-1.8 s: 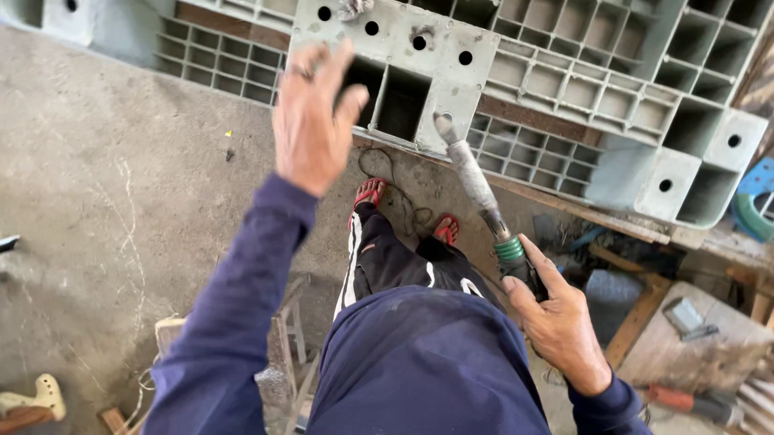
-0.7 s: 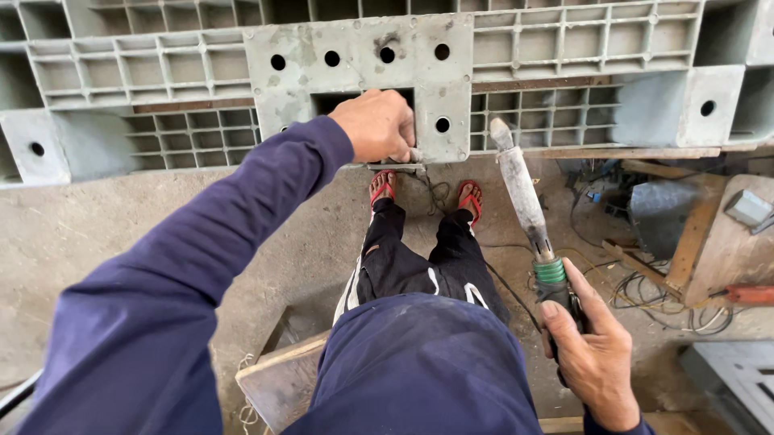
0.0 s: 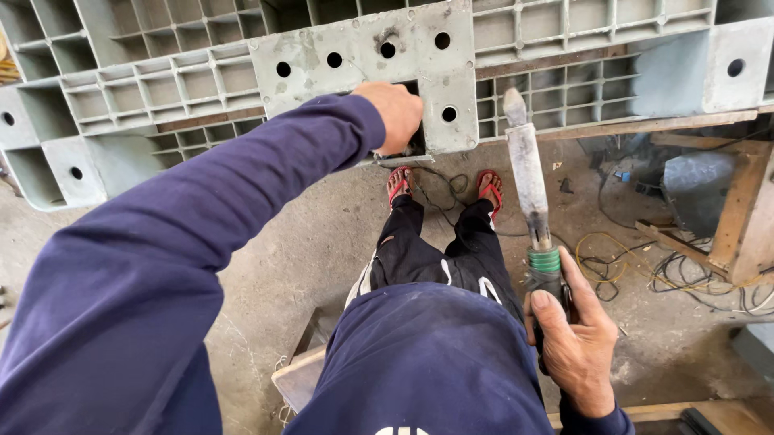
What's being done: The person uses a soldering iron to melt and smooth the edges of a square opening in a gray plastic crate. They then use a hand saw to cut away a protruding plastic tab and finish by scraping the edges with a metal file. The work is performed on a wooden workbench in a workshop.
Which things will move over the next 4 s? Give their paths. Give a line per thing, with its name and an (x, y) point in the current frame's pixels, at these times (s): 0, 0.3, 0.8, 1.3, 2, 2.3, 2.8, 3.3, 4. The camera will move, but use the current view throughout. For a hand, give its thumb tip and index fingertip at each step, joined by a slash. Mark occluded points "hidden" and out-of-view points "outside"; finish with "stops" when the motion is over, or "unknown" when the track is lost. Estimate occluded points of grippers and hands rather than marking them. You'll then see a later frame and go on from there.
soldering iron with green collar: (541, 242) (546, 235) (569, 220) (595, 213) (567, 209) (562, 210) (609, 186) (736, 183) outside
crumpled gray rag: (405, 150) (411, 148) (435, 179) (462, 213) (362, 182) (403, 183) (492, 221) (765, 177) outside
left hand: (391, 134)/(396, 132) (389, 144)/(408, 141) (441, 156)/(443, 150) (454, 211)/(448, 201) (364, 170)/(356, 174) (420, 169)/(409, 175) (487, 200)/(495, 180) (763, 160)/(756, 152) outside
right hand: (537, 294)/(560, 251) (546, 291)/(566, 248) (578, 285)/(597, 237) (595, 293)/(584, 261) (560, 284)/(557, 254) (556, 277)/(554, 243) (618, 251)/(617, 219) outside/(773, 196) outside

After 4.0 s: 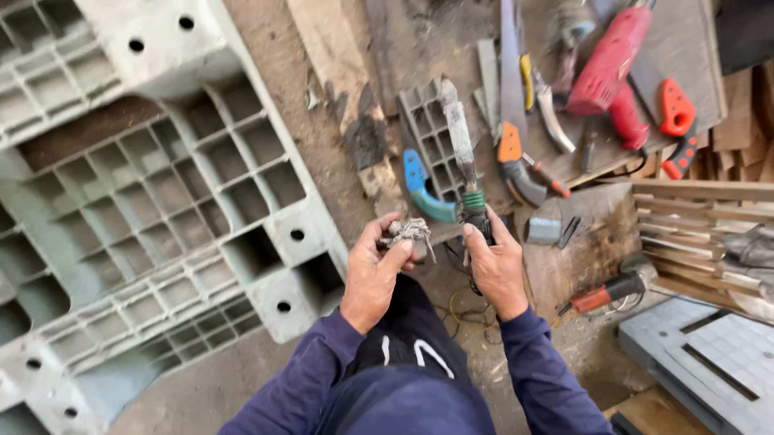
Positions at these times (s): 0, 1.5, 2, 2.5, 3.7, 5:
soldering iron with green collar: (469, 184) (478, 92) stops
crumpled gray rag: (410, 234) outside outside outside outside hidden
white rectangular tub with green leaves: outside outside outside (150, 64) outside hidden
hand saw with orange and black handle: (510, 127) (510, 127) (510, 127) (510, 127) (510, 127) (298, 330)
left hand: (408, 241)/(402, 213) outside outside (188, 154)/(150, 101) (411, 100)/(407, 75) outside
right hand: (467, 224)/(475, 199) outside outside (256, 106)/(263, 70) (440, 43)/(442, 25) outside

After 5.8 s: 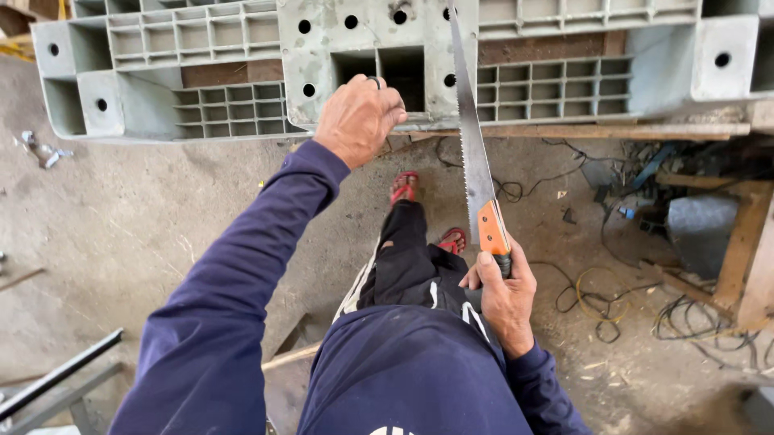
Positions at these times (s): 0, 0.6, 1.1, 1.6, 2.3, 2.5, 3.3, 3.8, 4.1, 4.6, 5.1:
hand saw with orange and black handle: (480, 181) (415, 196) (367, 182) (345, 166) (397, 141) (372, 154) (414, 129) (362, 141) (421, 124) (405, 138) (404, 131)
left hand: (407, 112)/(396, 111) (422, 115)/(407, 100) (431, 115)/(409, 103) (432, 120)/(416, 102) stops
right hand: (485, 256)/(492, 227) (390, 254)/(414, 232) (329, 246)/(354, 225) (292, 218)/(321, 206) (342, 191)/(372, 181) (329, 200)/(358, 188) (349, 175)/(380, 167) (307, 185)/(337, 173) (348, 176)/(377, 166) (357, 197)/(384, 181) (345, 185)/(376, 173)

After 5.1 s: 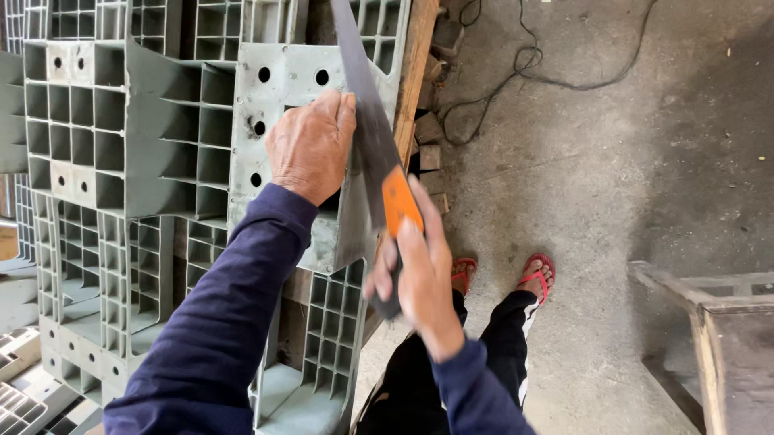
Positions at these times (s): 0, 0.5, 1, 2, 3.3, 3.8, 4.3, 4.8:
hand saw with orange and black handle: (381, 151) (374, 206) (372, 245) (383, 169) (375, 182) (372, 190) (371, 241) (376, 262)
left hand: (353, 95)/(338, 122) (354, 97)/(340, 121) (352, 101)/(339, 124) (350, 97)/(339, 121) (345, 123)/(331, 148) stops
right hand: (410, 231)/(411, 190) (392, 289)/(401, 243) (387, 304)/(396, 263) (420, 252)/(423, 215) (393, 263)/(401, 224) (384, 275)/(395, 238) (380, 313)/(395, 275) (387, 319)/(394, 277)

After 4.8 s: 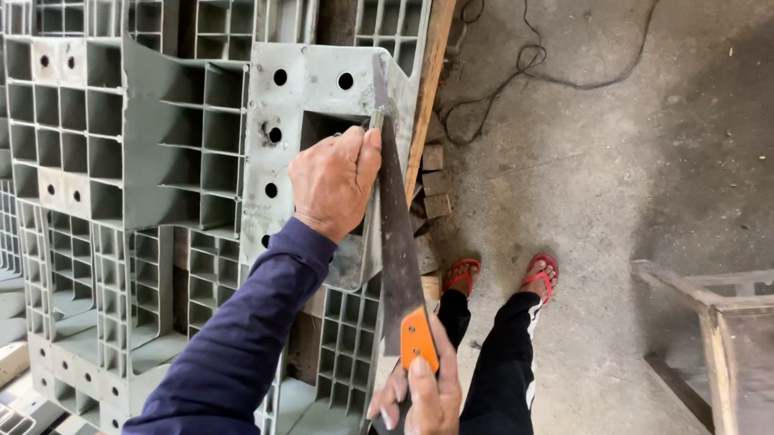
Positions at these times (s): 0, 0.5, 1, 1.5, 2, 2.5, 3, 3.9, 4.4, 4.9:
hand saw with orange and black handle: (403, 278) (425, 239) (406, 201) (401, 201) (399, 262) (425, 276) (407, 216) (403, 209) (425, 245) (555, 205)
small gray plastic tab: (377, 121) (376, 123) (376, 123) (377, 122) (377, 122) (375, 128) (374, 123) (365, 127) (349, 135) (296, 159)
left hand: (376, 134)/(358, 161) (377, 135)/(359, 161) (377, 136)/(362, 162) (376, 137)/(360, 161) (377, 134)/(358, 160) (377, 137)/(356, 167) (376, 135)/(355, 165) (366, 139)/(347, 169) (357, 150)/(340, 183) (293, 164)/(301, 171)
right hand: (420, 341)/(421, 293) (462, 310)/(458, 261) (437, 288)/(436, 244) (422, 294)/(428, 252) (421, 339)/(425, 292) (459, 342)/(458, 295) (437, 294)/(439, 249) (432, 288)/(439, 240) (463, 302)/(459, 254) (581, 327)/(594, 259)

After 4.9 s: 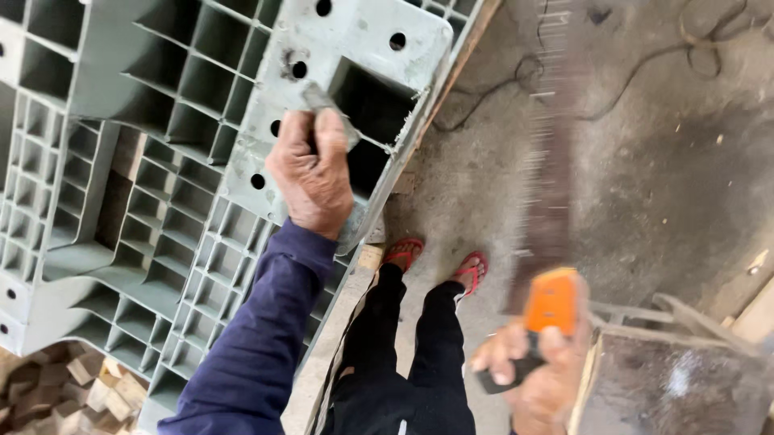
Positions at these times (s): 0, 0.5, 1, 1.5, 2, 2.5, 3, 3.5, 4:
hand saw with orange and black handle: (550, 230) (635, 271) (673, 132) outside outside outside outside stops
small gray plastic tab: (327, 109) (338, 79) (327, 122) outside outside outside stops
left hand: (326, 115)/(330, 123) (332, 112)/(331, 113) (352, 102)/(341, 95) outside outside outside outside outside outside
right hand: (539, 335)/(564, 282) outside/(685, 374) (773, 254)/outside outside outside outside outside outside outside

